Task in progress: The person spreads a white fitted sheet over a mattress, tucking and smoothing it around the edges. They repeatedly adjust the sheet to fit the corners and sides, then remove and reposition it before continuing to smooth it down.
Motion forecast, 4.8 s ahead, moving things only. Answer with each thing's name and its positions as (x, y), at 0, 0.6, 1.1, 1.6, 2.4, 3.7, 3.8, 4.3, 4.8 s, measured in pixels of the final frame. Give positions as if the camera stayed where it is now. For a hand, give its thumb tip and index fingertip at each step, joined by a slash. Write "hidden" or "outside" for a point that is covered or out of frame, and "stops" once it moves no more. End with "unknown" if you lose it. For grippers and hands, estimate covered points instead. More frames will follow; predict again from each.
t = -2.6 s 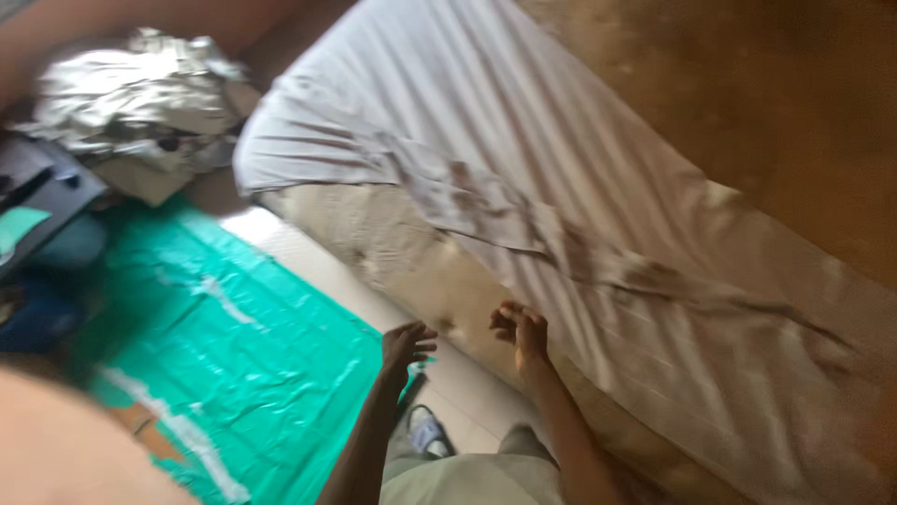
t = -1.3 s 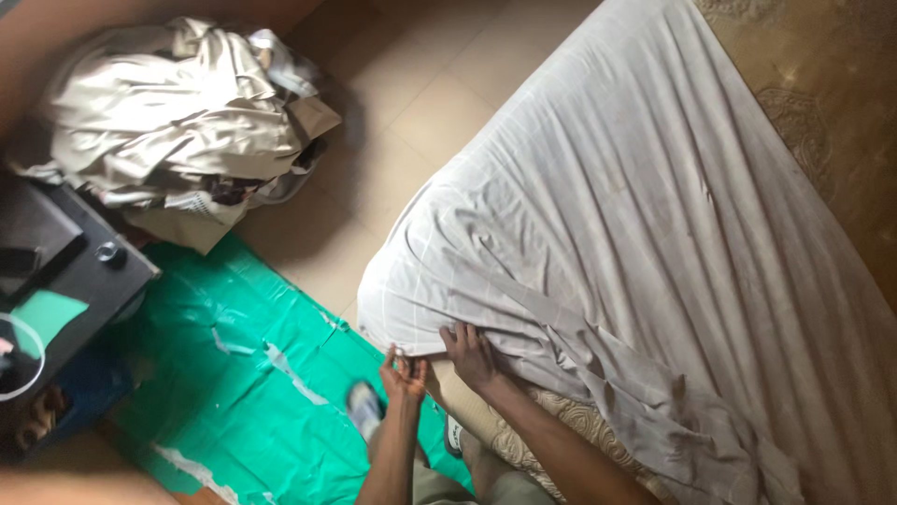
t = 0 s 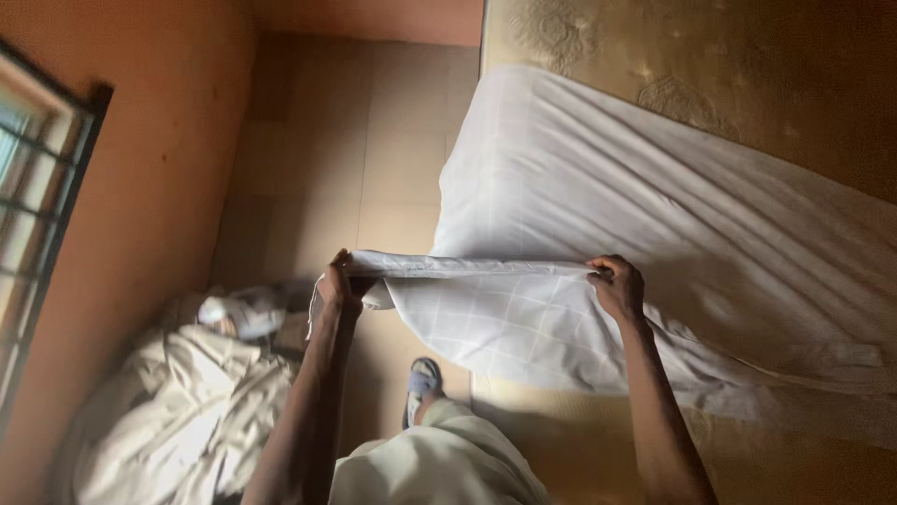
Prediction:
white checked bedsheet: (617, 245) (621, 193) (640, 164) (672, 171) (713, 155) (674, 128) (668, 127) (642, 125) (660, 135)
left hand: (345, 251)/(355, 256) (392, 131)/(404, 135) (445, 71)/(449, 87) (563, 94)/(562, 106) (630, 196)/(623, 199) (617, 119)/(615, 132) (577, 117)/(580, 133) (537, 97)/(533, 116) (545, 71)/(550, 74)
right hand: (589, 277)/(591, 265) (610, 180)/(617, 177) (533, 143)/(540, 146) (536, 124)/(540, 146) (535, 111)/(535, 112) (499, 76)/(503, 80) (500, 68)/(507, 74) (480, 66)/(483, 75) (482, 67)/(476, 78)

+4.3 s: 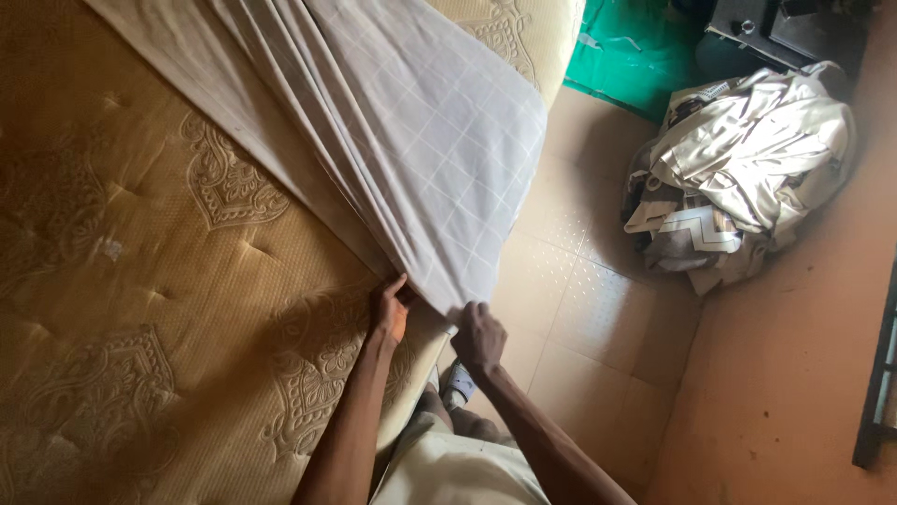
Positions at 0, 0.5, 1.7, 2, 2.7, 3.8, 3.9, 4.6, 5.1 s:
white checked bedsheet: (371, 112) (360, 96) (358, 94) (368, 87) (429, 38) outside (383, 3) (374, 17) (354, 3)
left hand: (403, 275)/(404, 272) (388, 293)/(378, 292) (379, 262)/(386, 287) (423, 247)/(419, 269) (506, 191)/(515, 205) (425, 105)/(404, 120) (409, 90)/(387, 113) (328, 105)/(322, 115) (264, 85)/(238, 84)
right hand: (463, 331)/(466, 315) (451, 341)/(461, 332) (525, 65)/(514, 79) (515, 95)/(513, 105) outside (506, 52)/(502, 57) (493, 54)/(489, 60) (461, 106)/(458, 110) (463, 156)/(453, 147)

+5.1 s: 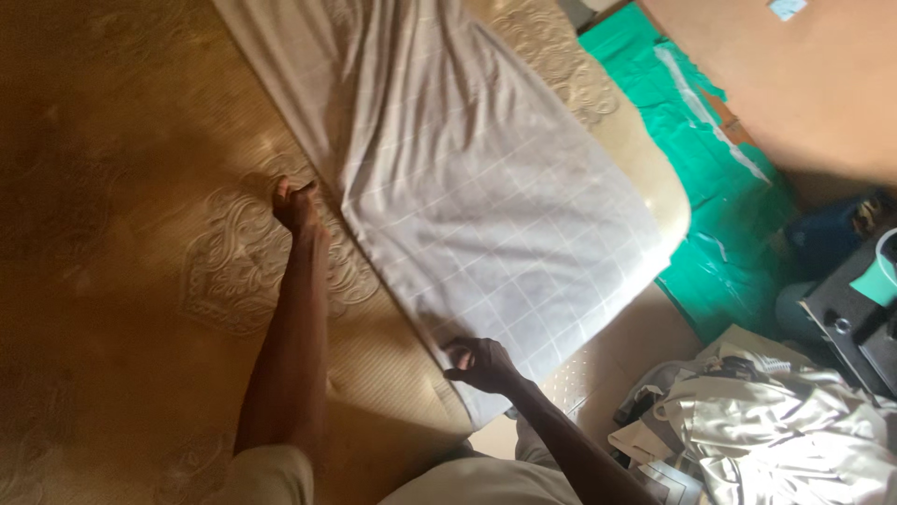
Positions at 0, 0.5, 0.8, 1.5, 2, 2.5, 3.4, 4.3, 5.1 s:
white checked bedsheet: (455, 161) (455, 161) (455, 161) (455, 161) (455, 161) (455, 161) (455, 161) (455, 161) outside
left hand: (309, 184)/(285, 171) (581, 266)/(569, 252) (743, 257)/(730, 239) outside/(891, 75) outside outside outside outside outside
right hand: (449, 372)/(448, 349) (675, 304)/(661, 286) outside/(863, 266) outside outside outside outside outside outside

